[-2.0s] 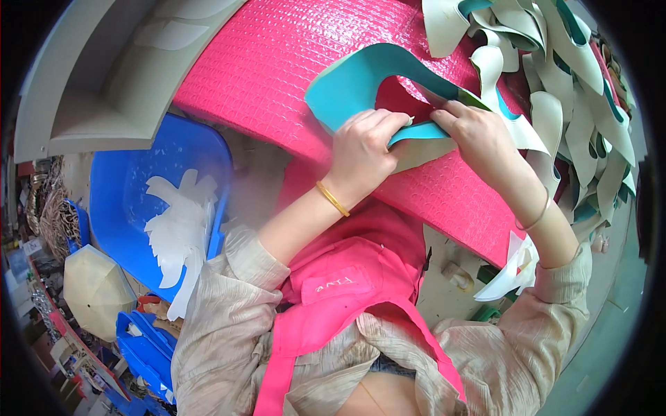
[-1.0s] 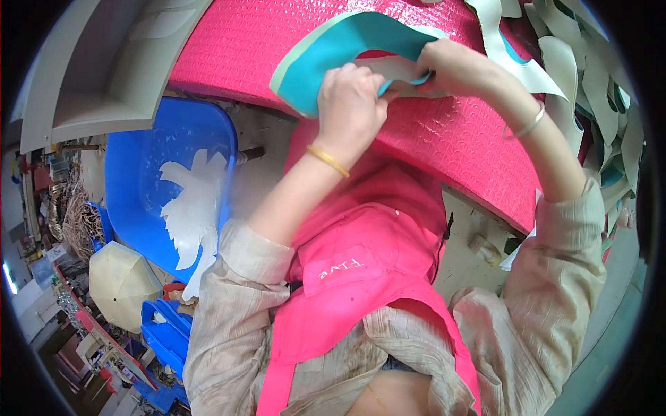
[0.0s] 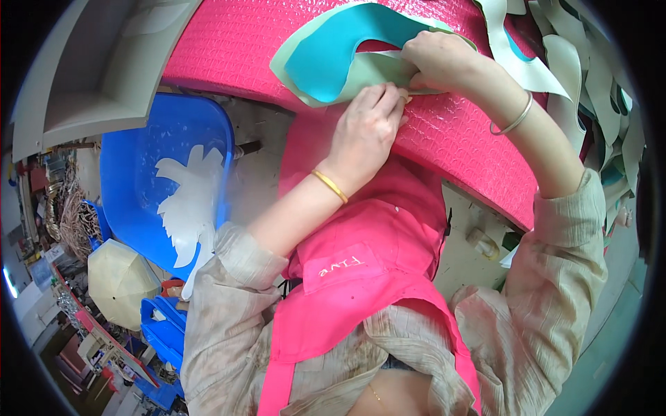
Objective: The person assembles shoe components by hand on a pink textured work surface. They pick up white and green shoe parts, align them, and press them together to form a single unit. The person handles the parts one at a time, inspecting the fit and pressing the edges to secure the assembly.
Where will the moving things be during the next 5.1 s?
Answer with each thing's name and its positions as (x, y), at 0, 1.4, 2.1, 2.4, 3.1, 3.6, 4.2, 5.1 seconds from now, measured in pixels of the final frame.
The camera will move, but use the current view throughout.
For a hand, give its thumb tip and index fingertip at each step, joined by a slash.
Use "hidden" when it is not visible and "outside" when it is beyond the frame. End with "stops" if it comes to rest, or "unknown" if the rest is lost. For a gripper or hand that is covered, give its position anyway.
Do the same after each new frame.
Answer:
white and green shoe upper with teal lining: (356, 54) (472, 48) (433, 51) (427, 51) (456, 45) (424, 40) (411, 47) (443, 48)
left hand: (402, 121)/(405, 98) (453, 101)/(447, 101) (434, 113)/(443, 97) (447, 111)/(457, 93) (415, 106)/(411, 104) (389, 115)/(387, 112) (392, 123)/(403, 105) (414, 120)/(426, 107)
right hand: (423, 82)/(420, 67) (497, 83)/(490, 72) (463, 85)/(461, 66) (462, 90)/(461, 72) (494, 94)/(477, 65) (437, 104)/(429, 76) (424, 89)/(422, 70) (476, 92)/(470, 76)

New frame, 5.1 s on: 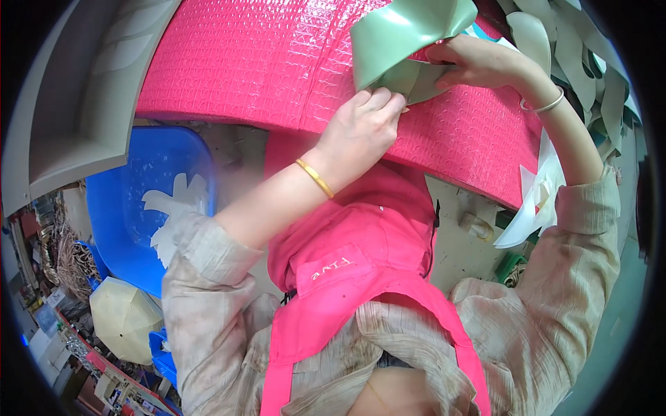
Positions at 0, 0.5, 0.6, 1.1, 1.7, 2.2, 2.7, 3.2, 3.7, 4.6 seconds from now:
white and green shoe upper with teal lining: (406, 44) (366, 50) (362, 51) (370, 45) (391, 43) (393, 44) (370, 38) (361, 25) (416, 89) (398, 37)
left hand: (386, 121)/(396, 106) (363, 135)/(368, 106) (366, 134)/(371, 103) (394, 128)/(395, 98) (410, 117)/(410, 92) (434, 122)/(418, 94) (314, 123)/(319, 99) (317, 106)/(322, 94) (395, 151)/(411, 126) (442, 120)/(442, 101)
right hand: (444, 83)/(437, 67) (393, 82)/(377, 62) (391, 79)/(380, 61) (403, 75)/(395, 61) (418, 66)/(391, 48) (421, 82)/(397, 63) (369, 126)/(357, 81) (348, 109)/(339, 76) (475, 148)/(465, 123) (505, 79)/(519, 22)

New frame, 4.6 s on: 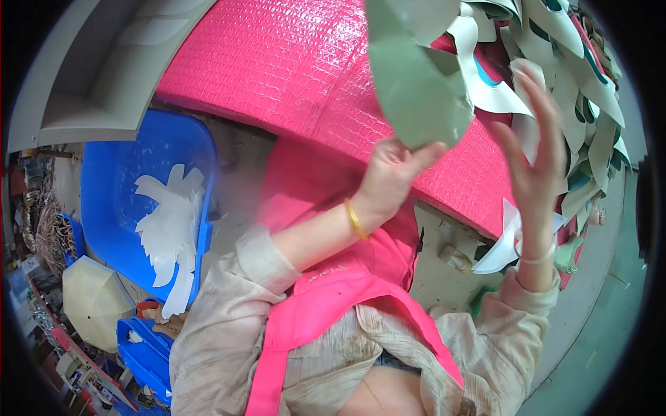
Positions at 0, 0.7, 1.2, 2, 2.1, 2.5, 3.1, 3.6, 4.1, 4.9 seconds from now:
white and green shoe upper with teal lining: (418, 73) (364, 66) (373, 66) (410, 101) (422, 134) (406, 118) (409, 121) (418, 142) (420, 135) (428, 142)
left hand: (442, 148)/(444, 133) (342, 187)/(342, 197) (371, 40)/(345, 35) (387, 107)/(383, 91) (367, 127)/(361, 117) (375, 106)/(371, 103) (389, 197)/(380, 199) (385, 177)/(389, 143) (391, 157)/(397, 127) (404, 142)/(414, 121)
right hand: (500, 120)/(520, 74) (400, 141)/(392, 126) (393, 84)/(385, 77) (447, 112)/(430, 98) (462, 137)/(450, 128) (434, 134)/(430, 118) (427, 95)/(424, 90) (397, 123)/(395, 103) (405, 109)/(406, 93) (420, 112)/(422, 97)

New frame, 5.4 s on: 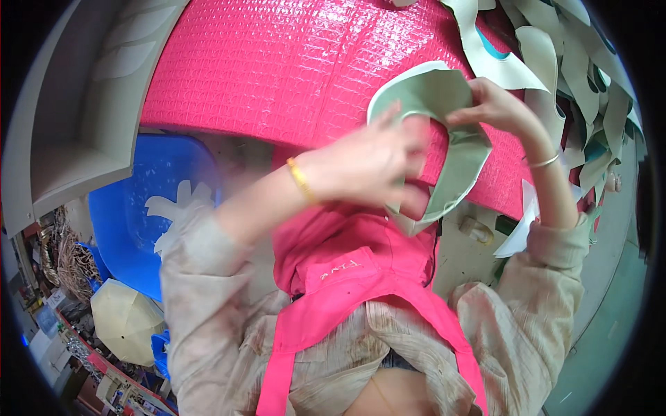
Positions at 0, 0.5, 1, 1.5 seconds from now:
white and green shoe upper with teal lining: (437, 120) (437, 134) (441, 134) (449, 135)
left hand: (409, 190)/(409, 173) (406, 162)/(417, 134) (431, 150)/(436, 128) (440, 131)/(433, 130)
right hand: (451, 120)/(448, 113) (439, 110)/(445, 96) (438, 106)/(442, 91) (483, 137)/(480, 126)

